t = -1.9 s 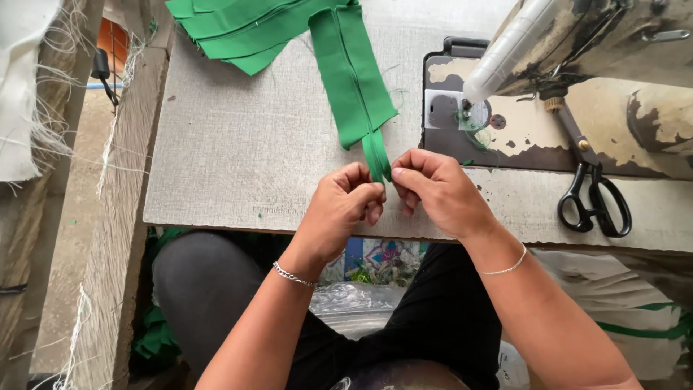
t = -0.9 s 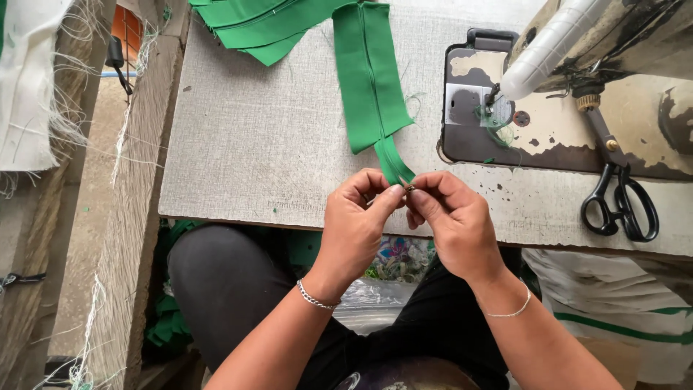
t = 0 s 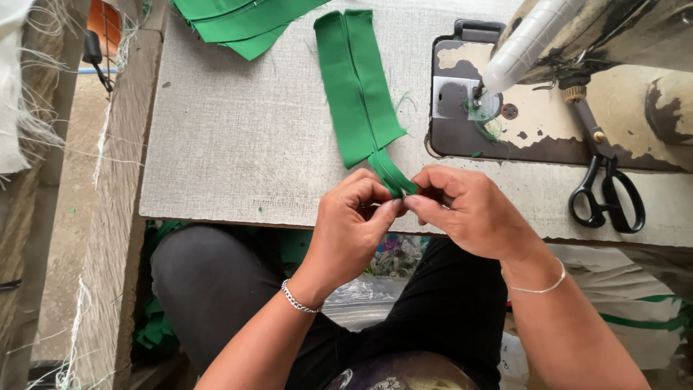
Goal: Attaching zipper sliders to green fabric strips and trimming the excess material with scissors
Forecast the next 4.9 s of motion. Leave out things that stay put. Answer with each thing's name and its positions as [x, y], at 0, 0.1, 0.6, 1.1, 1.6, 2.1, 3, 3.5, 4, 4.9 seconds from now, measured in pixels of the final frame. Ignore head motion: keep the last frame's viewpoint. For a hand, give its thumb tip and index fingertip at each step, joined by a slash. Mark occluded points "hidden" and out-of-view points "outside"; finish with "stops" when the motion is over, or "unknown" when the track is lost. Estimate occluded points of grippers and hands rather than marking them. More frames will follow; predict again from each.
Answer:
green fabric zipper strip: [361, 97] [360, 96] [361, 94] [362, 96] [360, 92] [361, 89] [377, 95] [378, 97] [376, 97] [388, 102]
small metal zipper slider: [404, 195] [403, 194] [404, 199] [396, 192] [395, 195] [385, 186] [404, 199] [400, 199] [392, 199] [422, 197]
left hand: [396, 199]/[393, 206] [395, 200]/[394, 206] [402, 203]/[399, 212] [400, 200]/[402, 206] [400, 198]/[403, 203] [388, 193]/[395, 192] [411, 208]/[411, 217] [408, 208]/[406, 218] [393, 209]/[395, 217] [423, 205]/[415, 214]
right hand: [413, 201]/[413, 207] [410, 202]/[410, 209] [410, 207]/[417, 218] [446, 169]/[438, 159] [406, 188]/[416, 202] [400, 180]/[403, 199] [418, 209]/[414, 212] [411, 208]/[414, 215] [406, 206]/[406, 215] [426, 208]/[431, 217]

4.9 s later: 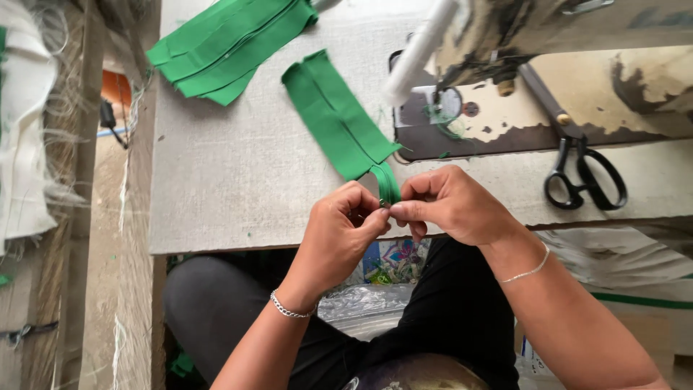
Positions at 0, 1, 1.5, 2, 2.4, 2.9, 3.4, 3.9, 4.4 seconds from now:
green fabric zipper strip: [339, 124] [368, 113] [376, 112] [379, 110] [422, 111] [430, 117] [381, 135] [314, 174] [301, 174]
small metal zipper slider: [384, 204] hidden hidden hidden hidden hidden hidden [307, 204] [307, 204]
left hand: [385, 211]/[381, 220] [463, 107]/[459, 112] [472, 109]/[467, 114] [472, 115]/[468, 117] [477, 162]/[475, 164] [488, 173]/[466, 164] [414, 202]/[430, 166] [363, 246]/[342, 190] [371, 251]/[343, 189]
right hand: [392, 213]/[398, 220] [472, 106]/[472, 110] [480, 107]/[481, 113] [485, 110]/[481, 117] [483, 159]/[481, 166] [490, 169]/[494, 153] [426, 95]/[419, 84] [418, 181]/[415, 168] [366, 238]/[361, 197]

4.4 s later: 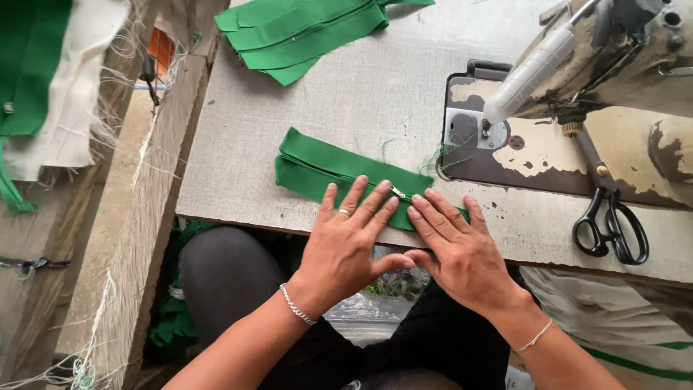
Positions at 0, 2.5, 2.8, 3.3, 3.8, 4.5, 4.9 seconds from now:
green fabric zipper strip: [357, 177] [361, 174] [361, 171] [359, 173] [364, 179] [378, 179] [383, 180]
black-handled scissors: [605, 182] [476, 337] [451, 311] [443, 296] [435, 285] [431, 271] [434, 258]
left hand: [414, 266]/[395, 199] [376, 249]/[385, 249] [374, 243]/[386, 247] [370, 247]/[385, 251] [375, 254]/[388, 260] [375, 255]/[383, 261] [379, 258]/[387, 264]
right hand: [407, 252]/[410, 211] [496, 389]/[487, 386] [456, 355]/[456, 359] [440, 343]/[457, 352] [433, 322]/[444, 338] [433, 307]/[438, 324] [438, 290]/[443, 309]

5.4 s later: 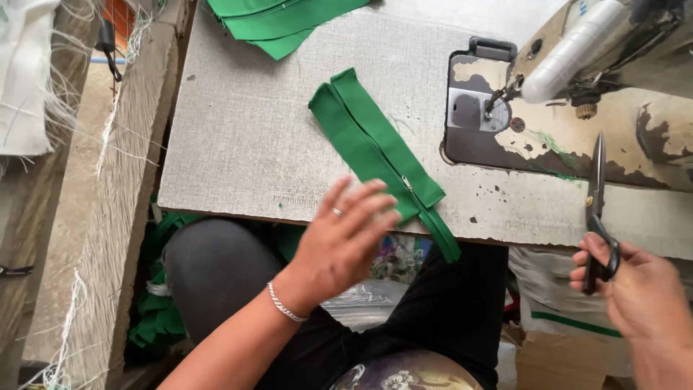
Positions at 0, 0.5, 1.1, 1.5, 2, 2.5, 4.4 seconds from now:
green fabric zipper strip: [381, 154] [371, 168] [376, 182] [372, 184] [377, 190] [382, 192] hidden
black-handled scissors: [594, 212] [624, 166] stops
left hand: [379, 231]/[399, 216] [370, 231]/[409, 205] [311, 241]/[303, 156] [313, 237]/[298, 158] [272, 159]/[249, 134] [314, 127]/[314, 131] [196, 162]/[194, 156]
right hand: [589, 238]/[582, 247] [608, 203]/[629, 172] [415, 271]/[422, 220] [417, 268]/[420, 221] [422, 271]/[425, 228] [431, 283]/[430, 251] unknown

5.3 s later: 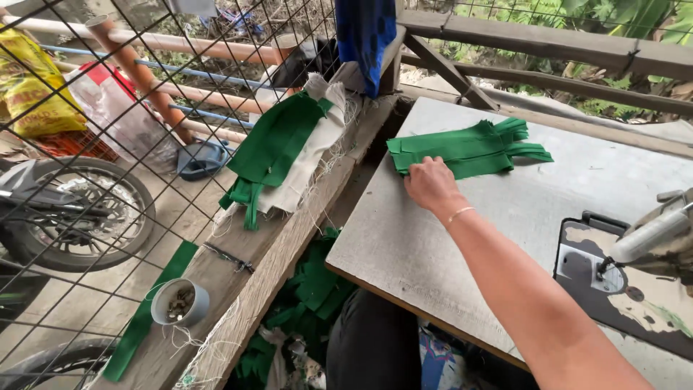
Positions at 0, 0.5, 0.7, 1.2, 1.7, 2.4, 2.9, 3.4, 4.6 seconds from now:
green fabric zipper strip: [463, 158] [494, 138] [507, 246] [524, 345] [528, 283] [496, 312] [515, 298] [524, 256] [529, 246]
left hand: [315, 366]/[300, 340] [299, 379]/[283, 355] [337, 346]/[334, 327] [525, 348]/[543, 323] [495, 329]/[505, 310] [489, 334]/[520, 290] [561, 326]/[577, 307] [579, 296]/[593, 288] [581, 300]/[596, 282]
right hand: [409, 178]/[419, 180] [462, 146]/[485, 155] [488, 289]/[487, 296] [537, 378]/[536, 357] [511, 355]/[548, 321] [631, 327]/[644, 294] [606, 307]/[609, 296] [602, 320]/[602, 290] [616, 311]/[614, 287]

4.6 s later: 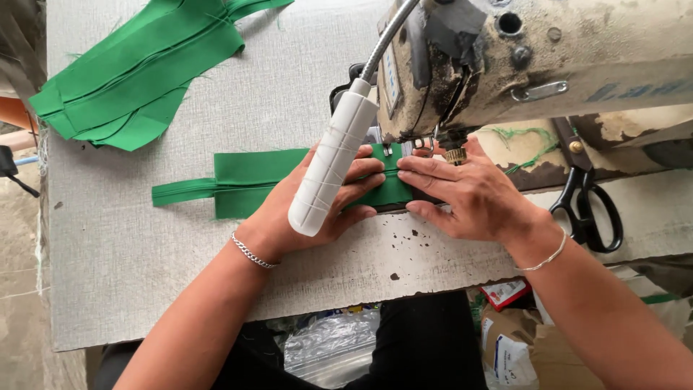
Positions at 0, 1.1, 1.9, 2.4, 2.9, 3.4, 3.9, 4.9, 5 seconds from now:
green fabric zipper strip: [290, 182] [281, 157] [118, 298] [149, 335] [150, 331] [167, 325] [337, 253] [297, 229] [292, 238]
black-handled scissors: [579, 160] [579, 160] [574, 159] [532, 313] [338, 288] hidden hidden hidden hidden
left hand: [372, 215]/[382, 179] [369, 192]/[386, 144] [223, 293]/[205, 226] [247, 338]/[222, 283] [237, 347]/[216, 291] [221, 314]/[223, 302] [333, 210]/[326, 183] [271, 170]/[278, 166] [268, 168]/[275, 170]
right hand: [410, 203]/[399, 177] [401, 202]/[402, 151] [566, 222]/[576, 192] [531, 382]/[532, 314] [336, 354]/[335, 298] unknown

